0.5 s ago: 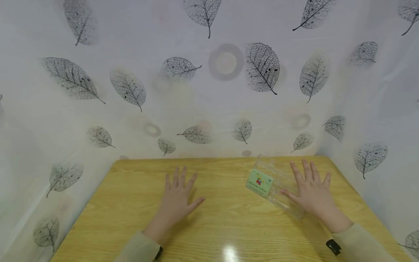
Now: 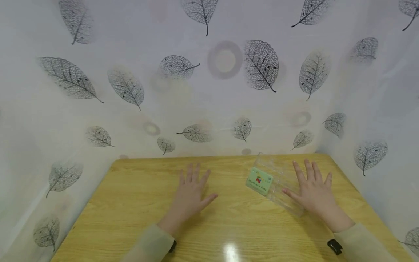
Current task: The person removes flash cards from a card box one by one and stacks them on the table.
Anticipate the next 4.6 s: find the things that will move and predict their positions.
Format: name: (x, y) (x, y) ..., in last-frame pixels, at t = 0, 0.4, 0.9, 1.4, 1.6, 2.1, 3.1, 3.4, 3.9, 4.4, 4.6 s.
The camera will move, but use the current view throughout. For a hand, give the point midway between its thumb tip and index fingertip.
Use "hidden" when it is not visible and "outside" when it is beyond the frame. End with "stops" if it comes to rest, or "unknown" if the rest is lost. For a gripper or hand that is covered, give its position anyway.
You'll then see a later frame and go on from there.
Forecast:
clear plastic card box: (279, 184) (279, 184) (280, 184) (277, 183) (275, 183) (272, 183) (263, 185) (259, 186) (254, 185) (248, 182) (244, 183)
green Mother's Day flash card: (259, 181) (259, 181) (260, 181) (256, 181) (254, 181) (250, 183) (242, 187) (239, 187) (234, 188) (230, 187) (227, 187)
left hand: (214, 182) (225, 182) (232, 181) (236, 179) (237, 177) (237, 172) (237, 167) (234, 165) (233, 166) (226, 168) (224, 169)

